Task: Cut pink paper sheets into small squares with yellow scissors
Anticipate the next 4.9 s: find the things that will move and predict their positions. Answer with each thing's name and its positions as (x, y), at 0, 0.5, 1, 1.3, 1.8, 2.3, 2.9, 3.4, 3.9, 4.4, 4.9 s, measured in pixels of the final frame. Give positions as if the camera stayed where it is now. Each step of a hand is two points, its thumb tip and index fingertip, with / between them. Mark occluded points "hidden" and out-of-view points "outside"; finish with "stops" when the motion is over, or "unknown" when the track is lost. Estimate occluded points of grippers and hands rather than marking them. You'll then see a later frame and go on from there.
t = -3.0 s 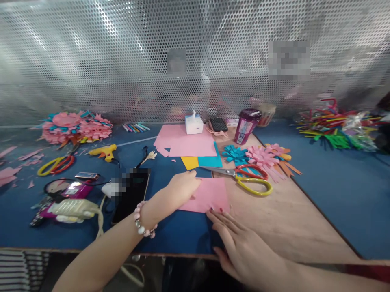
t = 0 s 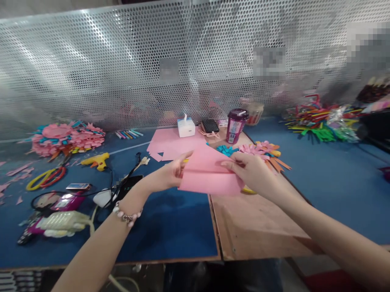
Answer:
pink paper sheet: (208, 171) (198, 179) (186, 167) (184, 163) (183, 156) (180, 157) (182, 159) (182, 161) (177, 155) (177, 157) (184, 162)
large scissors with yellow and red handles: (247, 190) (247, 190) (239, 180) (235, 175) (244, 162) (269, 155) (257, 168) (259, 167) (262, 157) (250, 166) (246, 170)
left hand: (195, 183)/(199, 151) (192, 181)/(199, 158) (181, 170)/(184, 147) (178, 166)/(180, 145) (173, 160)/(172, 137) (171, 160)/(171, 138) (174, 161)/(173, 140) (173, 162)/(174, 142) (169, 155)/(170, 142) (169, 155)/(167, 137) (175, 160)/(174, 141)
right hand: (221, 162)/(241, 171) (232, 164)/(234, 167) unknown

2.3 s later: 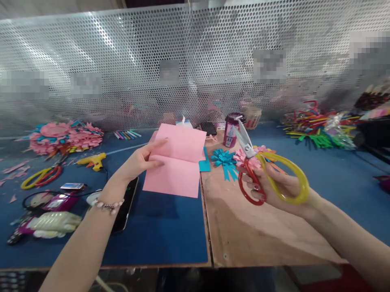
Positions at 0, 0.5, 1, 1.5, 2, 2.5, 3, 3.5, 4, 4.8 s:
pink paper sheet: (175, 160) (176, 162) (176, 164) (172, 158) (171, 160) (177, 165) (178, 167) stops
large scissors with yellow and red handles: (259, 162) (247, 174) (250, 173) (252, 163) (243, 171) (238, 176) (233, 177) (234, 180) stops
left hand: (165, 162)/(166, 141) (168, 163)/(168, 143) (167, 165)/(169, 144) (164, 158)/(166, 144) (163, 157)/(162, 140) (169, 163)/(169, 143) (170, 164)/(171, 144) stops
right hand: (259, 167)/(254, 168) (250, 192)/(245, 187) (256, 176)/(241, 187) (241, 167)/(238, 175) (242, 178)/(240, 179) (242, 186)/(243, 189) (237, 189)/(230, 187) (239, 190)/(231, 188) (238, 192)/(230, 191) (238, 193)/(232, 192)

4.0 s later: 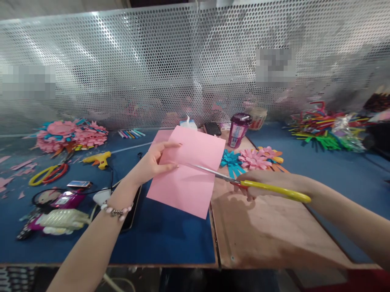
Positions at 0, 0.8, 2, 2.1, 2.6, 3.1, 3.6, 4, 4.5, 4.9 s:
large scissors with yellow and red handles: (246, 183) (246, 184) (247, 184) (246, 185) (244, 188) stops
right hand: (247, 194)/(238, 193) (247, 194)/(239, 193) (248, 195)/(242, 196) (247, 196)/(242, 197) (245, 196)/(243, 198) (246, 197)/(244, 198) (246, 198)/(244, 201) (246, 198)/(245, 202) (242, 198)/(246, 202) (244, 197)/(249, 204)

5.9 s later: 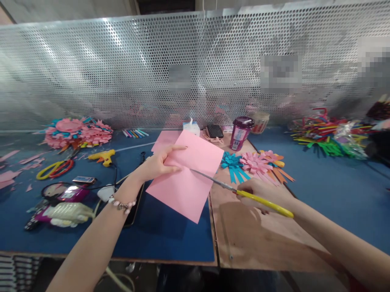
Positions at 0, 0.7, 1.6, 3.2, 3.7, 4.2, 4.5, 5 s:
pink paper sheet: (186, 174) (186, 174) (191, 177) (189, 177) (190, 177) (191, 175) (191, 177) (194, 179)
large scissors with yellow and red handles: (241, 193) hidden (231, 191) (228, 191) (229, 191) (228, 192) (226, 192) (224, 192)
left hand: (181, 169)/(186, 148) (181, 169)/(185, 148) (184, 173)/(190, 149) (185, 175)/(190, 150) (185, 176)/(191, 152) (184, 175)/(190, 149) (185, 176)/(191, 150) (188, 179)/(193, 152)

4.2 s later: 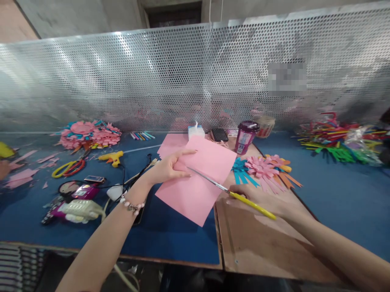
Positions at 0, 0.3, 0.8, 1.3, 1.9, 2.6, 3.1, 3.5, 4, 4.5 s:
pink paper sheet: (197, 177) (197, 179) (200, 180) (204, 184) (202, 183) (201, 162) (194, 173) (198, 182) (211, 187) (216, 192)
large scissors with yellow and red handles: (233, 195) (232, 194) (230, 194) (229, 194) (228, 194) (236, 192) (231, 192) (240, 204) stops
left hand: (190, 177)/(196, 152) (191, 178)/(197, 152) (194, 180)/(199, 155) (197, 183)/(202, 157) (197, 184)/(202, 157) (188, 172)/(194, 156) (184, 165)/(185, 154) (188, 169)/(190, 162) (207, 178)/(212, 176) (212, 192)/(216, 180)
right hand: (231, 198)/(229, 199) (228, 202)/(226, 200) (226, 202)/(219, 196) unknown

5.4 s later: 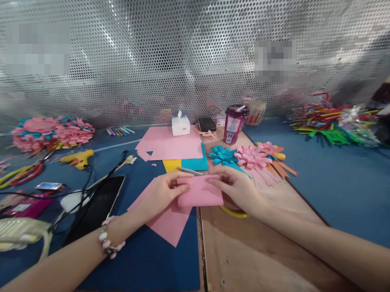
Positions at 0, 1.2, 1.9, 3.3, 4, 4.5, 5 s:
pink paper sheet: (200, 191) (200, 193) (191, 197) (179, 199) (185, 200) stops
left hand: (191, 187)/(193, 177) (191, 187)/(193, 178) (182, 191)/(186, 184) (172, 191)/(179, 195) (176, 196)/(182, 193) (175, 199)/(180, 194) (174, 196)/(183, 190)
right hand: (209, 179)/(209, 177) (209, 179)/(210, 179) (200, 185)/(201, 187) (182, 205)/(179, 208) (167, 249)/(170, 218) (164, 255)/(161, 224) (153, 263)/(147, 225)

